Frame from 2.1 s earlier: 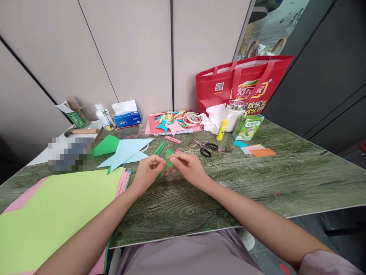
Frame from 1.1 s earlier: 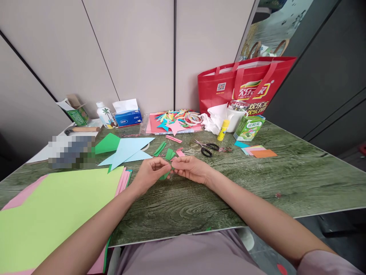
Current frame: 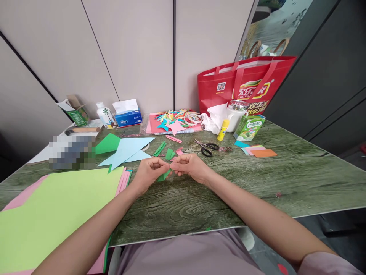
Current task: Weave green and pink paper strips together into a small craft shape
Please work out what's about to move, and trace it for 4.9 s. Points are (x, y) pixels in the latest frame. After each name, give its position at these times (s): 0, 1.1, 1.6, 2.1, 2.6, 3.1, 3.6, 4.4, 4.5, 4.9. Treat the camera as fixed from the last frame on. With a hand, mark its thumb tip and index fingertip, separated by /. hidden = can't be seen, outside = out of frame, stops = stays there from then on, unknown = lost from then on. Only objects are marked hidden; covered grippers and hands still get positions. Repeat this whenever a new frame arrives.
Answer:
left hand: (172, 166)/(170, 170) (171, 163)/(169, 170) (174, 168)/(172, 166) (175, 170)/(172, 165) (175, 170)/(171, 165) (174, 170)/(169, 166) (175, 172)/(169, 167) (173, 169)/(168, 164) stops

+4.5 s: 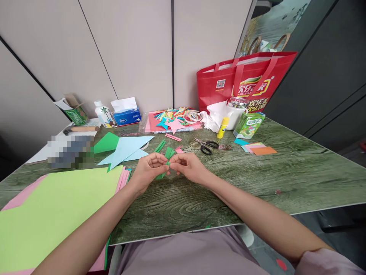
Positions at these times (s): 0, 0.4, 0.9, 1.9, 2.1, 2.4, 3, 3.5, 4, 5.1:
folded green paper strip: (165, 170) (165, 169) (166, 157) (167, 157) (164, 161) (165, 155) (169, 164) (168, 168) stops
left hand: (172, 167)/(168, 162) (173, 167)/(167, 161) (168, 162)/(162, 154) (170, 161)/(170, 160) (173, 165)/(171, 158) (168, 159)/(169, 161) (173, 164)/(172, 173) (171, 163)/(172, 173) (171, 164)/(172, 173) (171, 164)/(170, 169)
right hand: (168, 166)/(169, 167) (168, 164)/(170, 165) (170, 159)/(173, 156) (169, 160)/(171, 164) (168, 162)/(169, 164) (168, 164)/(170, 163) (172, 161)/(171, 160) (173, 164)/(171, 167) (170, 162)/(170, 162) (170, 164)/(171, 163)

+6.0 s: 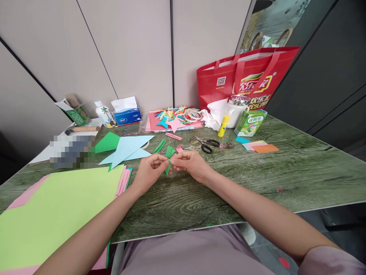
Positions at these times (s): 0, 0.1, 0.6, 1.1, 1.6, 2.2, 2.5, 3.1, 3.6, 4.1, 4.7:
folded green paper strip: (168, 167) (168, 167) (168, 169) (168, 171) (168, 166) (167, 169) (167, 168) (167, 168) (160, 157) (161, 154) (165, 156)
folded pink paper strip: hidden hidden hidden hidden hidden hidden hidden hidden (177, 156) (175, 157) (176, 148)
left hand: (171, 162)/(171, 164) (171, 162)/(170, 166) (171, 162)/(169, 169) (170, 161)/(169, 169) (170, 158)/(169, 168) (170, 162)/(169, 168) (170, 160)/(168, 167) (171, 161)/(168, 166) (162, 152)/(159, 156) (161, 153)/(159, 153) (167, 157)/(164, 155)
right hand: (170, 162)/(171, 162) (170, 162)/(171, 162) (170, 162)/(172, 163) (170, 165)/(171, 164) (171, 163)/(171, 162) (170, 165)/(171, 164) (170, 164)/(171, 163) (169, 162)/(171, 166) (180, 147)/(179, 145) (181, 159)/(177, 155) (177, 152)/(180, 146)

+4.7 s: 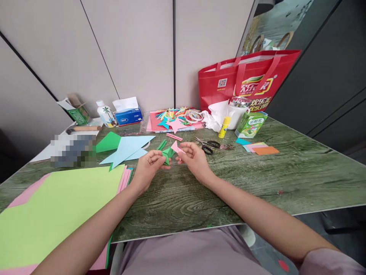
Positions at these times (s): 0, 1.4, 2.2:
folded green paper strip: (166, 157) (165, 158) (177, 156)
folded pink paper strip: (177, 148) (168, 154) (165, 159)
right hand: (178, 152)/(181, 146) (170, 163)/(170, 161) (176, 153)/(176, 156)

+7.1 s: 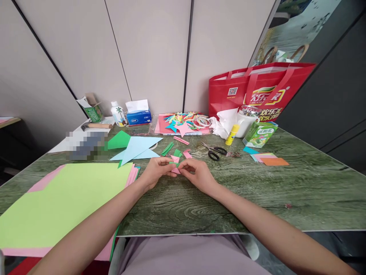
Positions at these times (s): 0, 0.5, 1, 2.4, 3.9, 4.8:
folded pink paper strip: (176, 166) (175, 162) (178, 159) (179, 165) (184, 162) (184, 162)
left hand: (179, 166)/(178, 165) (179, 166)/(178, 167) (181, 168)/(181, 166) (185, 171)/(180, 166) (182, 165)/(178, 166) (181, 167)/(181, 163)
right hand: (182, 171)/(179, 172) (181, 172)/(174, 173) (181, 169)/(179, 169) (180, 165)/(188, 161) (180, 166)/(183, 161) (181, 167)/(180, 164)

